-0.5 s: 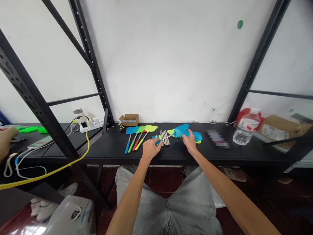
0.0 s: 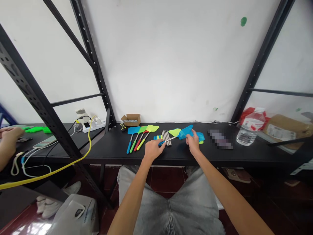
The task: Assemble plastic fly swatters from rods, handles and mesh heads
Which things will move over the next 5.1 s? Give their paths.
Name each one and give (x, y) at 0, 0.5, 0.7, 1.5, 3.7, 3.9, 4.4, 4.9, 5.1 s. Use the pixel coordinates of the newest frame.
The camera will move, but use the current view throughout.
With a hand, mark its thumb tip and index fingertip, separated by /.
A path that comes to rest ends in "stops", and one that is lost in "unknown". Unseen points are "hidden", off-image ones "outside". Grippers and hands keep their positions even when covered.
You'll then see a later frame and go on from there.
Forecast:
blue fly swatter: (177, 136) (175, 129) (174, 129) (151, 129) (148, 134) stops
metal rod: hidden hidden hidden hidden hidden hidden (168, 137) (170, 137) (170, 130)
left hand: (165, 143)/(163, 141) (162, 139)/(162, 140) (162, 139)/(161, 139) (144, 140)/(145, 135) (155, 142)/(155, 140) (156, 142)/(155, 141) stops
right hand: (186, 135)/(190, 128) (186, 134)/(185, 130) (186, 133)/(184, 132) (185, 134)/(182, 132) (169, 195)/(167, 191) (170, 141)/(169, 141) (171, 139)/(172, 140) (170, 138)/(171, 138) (169, 132)/(171, 134)

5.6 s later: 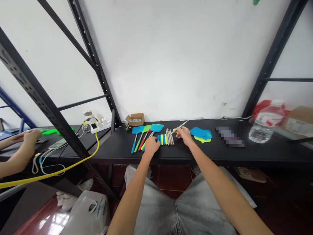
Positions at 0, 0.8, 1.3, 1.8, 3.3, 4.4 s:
blue plastic handle: (158, 138) (160, 132) (165, 134) stops
left hand: (157, 141)/(158, 143) (157, 136)/(157, 136) (161, 136)/(162, 132) (163, 137)/(164, 134) stops

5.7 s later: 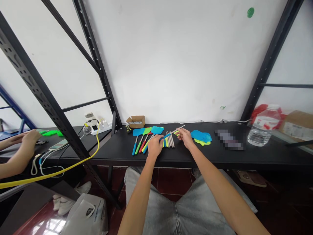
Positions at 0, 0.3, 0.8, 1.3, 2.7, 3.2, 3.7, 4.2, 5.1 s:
metal rod: (177, 130) (177, 131) (177, 131) (177, 132) (173, 131) (171, 137) (172, 136) stops
blue mesh swatter head: (201, 136) (201, 136) (201, 136) (201, 136) (201, 136) (198, 134) (198, 131) (201, 125) (196, 126)
right hand: (178, 128)/(177, 130) (180, 128)/(179, 129) (179, 129)/(178, 130) (178, 128)/(178, 131) (183, 133)/(183, 130) (189, 136)/(199, 129) (192, 132)/(203, 127) (203, 127)/(202, 125) unknown

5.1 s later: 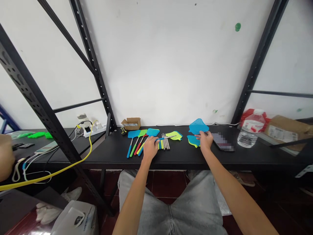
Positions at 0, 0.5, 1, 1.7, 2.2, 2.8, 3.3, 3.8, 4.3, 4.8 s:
blue mesh swatter head: (190, 128) (188, 129) (186, 131) (185, 132) (185, 131) (188, 132) stops
left hand: (158, 140)/(160, 139) (156, 138)/(157, 137) (154, 139)/(156, 137) (155, 139)/(157, 137) (156, 139)/(157, 137) (156, 140)/(158, 140) (154, 142)/(156, 139) (155, 141)/(157, 139) (156, 138)/(158, 140) (158, 138)/(157, 148)

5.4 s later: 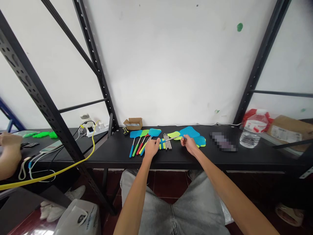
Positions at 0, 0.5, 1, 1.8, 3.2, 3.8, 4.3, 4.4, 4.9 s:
left hand: (159, 138)/(156, 148) (160, 139)/(157, 149) (161, 139)/(156, 148) (162, 139)/(157, 148) (164, 141)/(157, 149) (166, 142)/(161, 148) (165, 143)/(163, 142) (165, 143)/(164, 142) (166, 144)/(166, 143)
right hand: (183, 135)/(184, 140) (181, 136)/(184, 142) (180, 136)/(184, 143) (188, 131)/(185, 137) (185, 133)/(183, 140) (183, 134)/(182, 141) (181, 135)/(181, 140) stops

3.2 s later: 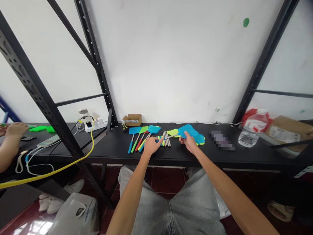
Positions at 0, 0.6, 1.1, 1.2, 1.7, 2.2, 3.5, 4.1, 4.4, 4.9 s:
metal rod: (172, 136) (172, 136) (173, 135) (173, 135) (172, 137) (167, 131) (157, 127) (153, 132) stops
blue plastic handle: (160, 138) (161, 139) (162, 139) (162, 139) (162, 141) (160, 137) (153, 133) hidden hidden hidden
blue mesh swatter head: (188, 131) (190, 131) (190, 132) (190, 132) (189, 132) (179, 123) (165, 116) (159, 123) (160, 127) (161, 128)
left hand: (163, 138)/(156, 145) (165, 139)/(160, 144) (164, 140)/(162, 139) (164, 140)/(163, 139) (166, 141)/(165, 140) (161, 137)/(161, 136) (152, 137)/(154, 131) (149, 139)/(151, 134) (149, 140)/(152, 136) (158, 139)/(160, 139)

